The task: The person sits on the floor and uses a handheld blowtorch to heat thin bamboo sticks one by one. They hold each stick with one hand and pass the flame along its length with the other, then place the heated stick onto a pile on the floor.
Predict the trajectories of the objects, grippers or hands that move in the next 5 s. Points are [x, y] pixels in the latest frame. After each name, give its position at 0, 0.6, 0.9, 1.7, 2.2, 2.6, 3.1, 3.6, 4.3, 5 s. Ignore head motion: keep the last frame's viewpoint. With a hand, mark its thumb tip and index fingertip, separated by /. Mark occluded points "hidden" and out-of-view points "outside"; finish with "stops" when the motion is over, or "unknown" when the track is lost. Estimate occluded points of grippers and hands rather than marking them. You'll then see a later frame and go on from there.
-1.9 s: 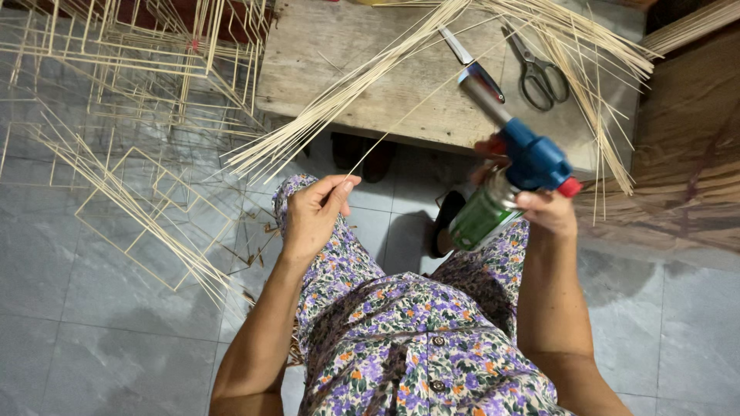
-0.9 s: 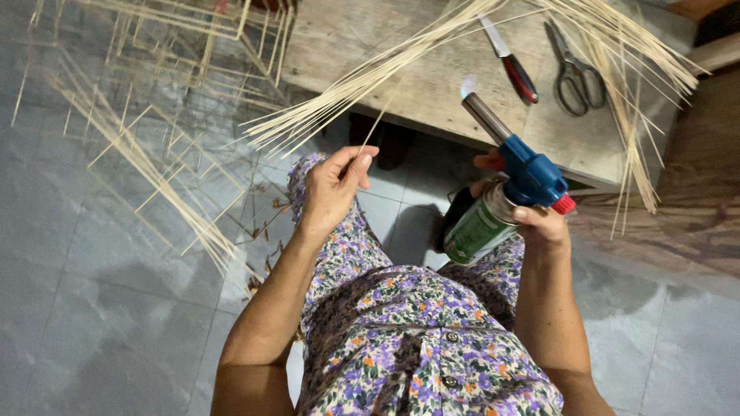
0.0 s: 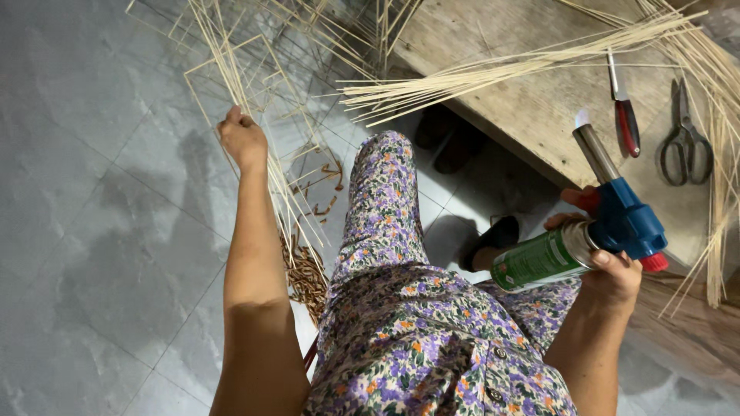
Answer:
blue blowtorch with green gas canister: [594, 233] [604, 238] [606, 248] [609, 251] [626, 235] [658, 226] [583, 231] [545, 240] [579, 232] [610, 229]
thin curved bamboo stick: hidden hidden hidden [565, 4] outside [647, 180] [613, 89] [616, 97] [609, 111] [583, 118]
left hand: [243, 119]/[236, 106] [406, 100]/[409, 91] [450, 74]/[450, 57] [534, 19]/[535, 9] [582, 168]/[589, 162] [490, 153]/[496, 142] [470, 138]/[469, 134] [481, 140]/[482, 135] [468, 156]/[470, 149] [448, 164]/[450, 157]
right hand: [597, 259]/[592, 194] [609, 260]/[604, 196] [609, 274]/[609, 207] [618, 277]/[612, 204] [630, 259]/[638, 179] [665, 250]/[682, 175] [588, 262]/[581, 186] [547, 266]/[527, 205] [586, 256]/[577, 186] [613, 248]/[614, 185]

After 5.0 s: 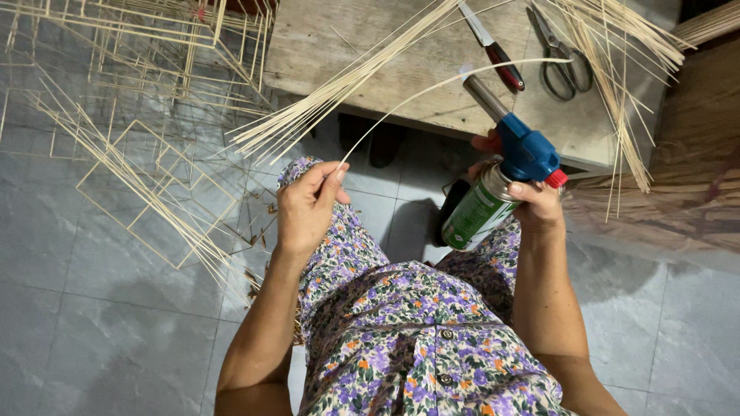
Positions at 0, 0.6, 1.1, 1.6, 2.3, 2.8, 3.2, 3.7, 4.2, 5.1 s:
blue blowtorch with green gas canister: [506, 173] [501, 141] [468, 149] [455, 173] [479, 192] [518, 169] [489, 160] [445, 180] [477, 212] [525, 174]
thin curved bamboo stick: [439, 84] [427, 110] [465, 115] [472, 82] [420, 73] [417, 89] [434, 127] [452, 110] [420, 78] [433, 93]
left hand: [341, 171]/[343, 163] [325, 199]/[332, 189] [345, 202]/[334, 169] [389, 157]/[393, 149] [364, 157]/[366, 144] [354, 178]/[358, 165] [364, 201]/[370, 186] [389, 178]/[393, 163] [359, 164]/[363, 149] [345, 195]/[353, 179]
right hand: [512, 190]/[497, 131] [509, 158]/[492, 94] [473, 170]/[458, 102] [461, 197]/[436, 128] [489, 221]/[461, 153] [525, 189]/[506, 117] [494, 184]/[470, 114] [453, 205]/[427, 138] [488, 241]/[455, 188] [532, 196]/[513, 123]

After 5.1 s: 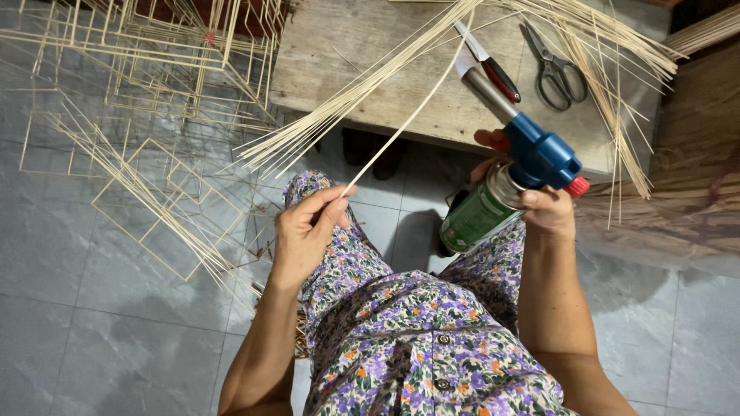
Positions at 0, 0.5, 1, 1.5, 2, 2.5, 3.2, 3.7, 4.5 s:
blue blowtorch with green gas canister: [517, 177] [492, 159] [474, 194] [501, 191] [525, 159] [516, 174] [517, 181] [504, 187] [515, 185]
thin curved bamboo stick: [424, 102] [451, 139] [440, 104] [422, 103] [432, 120] [412, 106] [82, 245] [165, 193] hidden
left hand: [342, 202]/[350, 186] [357, 222]/[363, 206] [376, 185]/[383, 170] [359, 194]/[368, 179] [364, 204]/[372, 191] [357, 194]/[367, 180] outside [145, 170]/[140, 170] [305, 133]/[299, 129]
right hand: [524, 198]/[504, 127] [502, 182]/[476, 112] [485, 222]/[455, 153] [511, 218]/[484, 150] [532, 180]/[515, 111] [530, 199]/[497, 135] [530, 196]/[504, 151] [516, 199]/[493, 157] [528, 200]/[503, 155]

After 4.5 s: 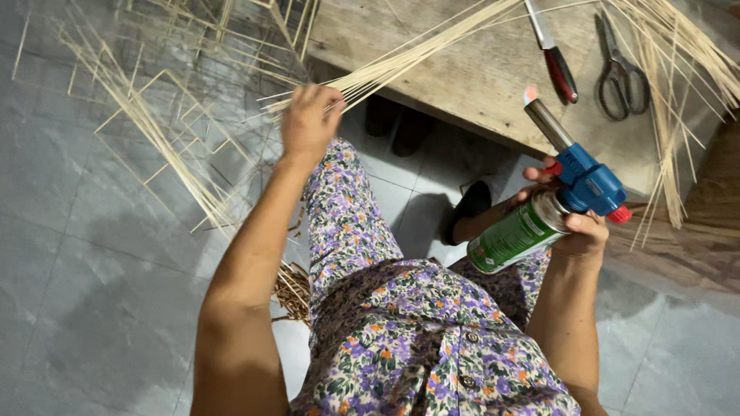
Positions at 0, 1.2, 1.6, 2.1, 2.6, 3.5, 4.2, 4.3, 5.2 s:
blue blowtorch with green gas canister: [560, 202] [562, 204] [560, 205] [515, 188] [538, 156] [494, 210] [495, 211] [496, 209] [543, 170]
long straight bamboo stick: hidden [462, 71] [463, 69] [531, 95] [546, 98] [466, 83] [465, 86] [464, 88] [466, 113]
left hand: [341, 104]/[336, 99] [361, 139]/[367, 135] [361, 149]/[369, 143] [432, 175]/[441, 163] [390, 175]/[395, 171] [389, 154]/[393, 147] [380, 169]/[384, 160] [380, 169]/[383, 161] [361, 202]/[367, 192]
right hand: [572, 221]/[552, 169] [574, 224]/[553, 166] [572, 220]/[561, 162] [521, 209]/[507, 141] [545, 176]/[530, 105] [504, 236]/[474, 174] [501, 238]/[473, 180] [506, 233]/[478, 175] [551, 190]/[531, 126]

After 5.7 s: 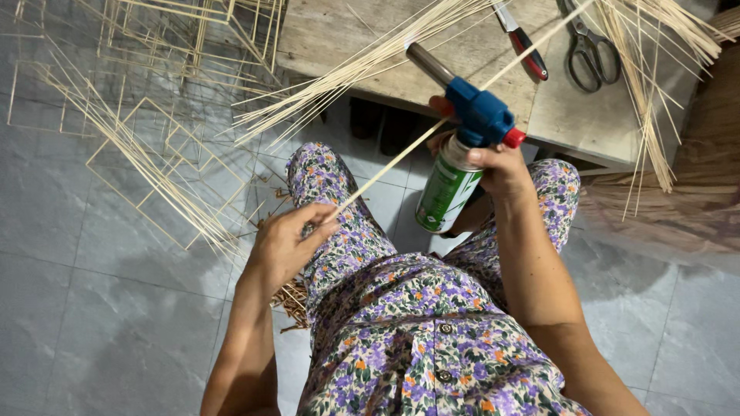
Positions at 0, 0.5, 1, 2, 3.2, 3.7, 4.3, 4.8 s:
blue blowtorch with green gas canister: [467, 139] [450, 176] [477, 203] [512, 169] [480, 185] [476, 194] [484, 161] [476, 155]
long straight bamboo stick: [460, 105] [478, 77] [430, 67] [441, 78] [407, 61] [415, 65] [470, 79] [479, 94]
left hand: [337, 226]/[335, 208] [399, 165]/[405, 158] [370, 155]/[376, 143] [356, 186]/[362, 173] [352, 154]/[359, 143] [359, 151]/[365, 145] [361, 186]/[366, 179] [365, 201]/[369, 187]
right hand: [473, 158]/[450, 97] [447, 201]/[423, 141] [482, 232]/[455, 170] [520, 193]/[500, 123] [489, 213]/[462, 146] [483, 224]/[456, 160] [495, 186]/[469, 116] [480, 180]/[456, 112]

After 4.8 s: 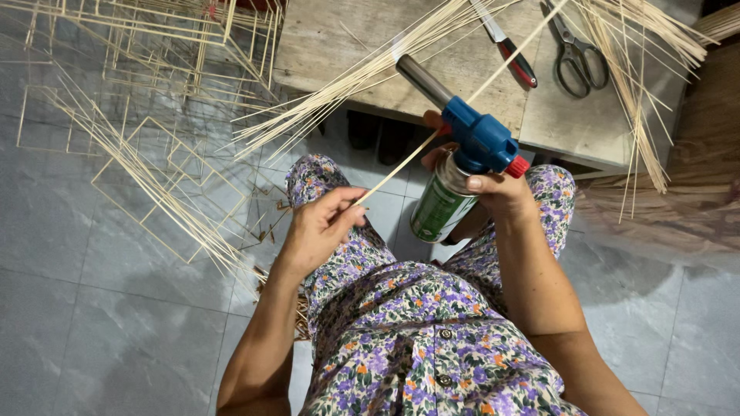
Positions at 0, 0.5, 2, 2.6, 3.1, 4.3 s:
blue blowtorch with green gas canister: [467, 161] [483, 191] [558, 154] [579, 136] [528, 184] [522, 166]
long straight bamboo stick: [468, 102] [448, 70] [451, 96] [457, 103] [450, 96] [196, 217]
left hand: [361, 209]/[365, 194] [360, 169]/[366, 156] [343, 204]/[350, 190] [343, 212]/[351, 196] [342, 206]/[348, 191] [192, 214]/[179, 203]
right hand: [471, 185]/[447, 119] [495, 216]/[464, 144] [566, 176]/[555, 103] [587, 152]/[581, 88] [540, 208]/[518, 137] [531, 184]/[515, 136]

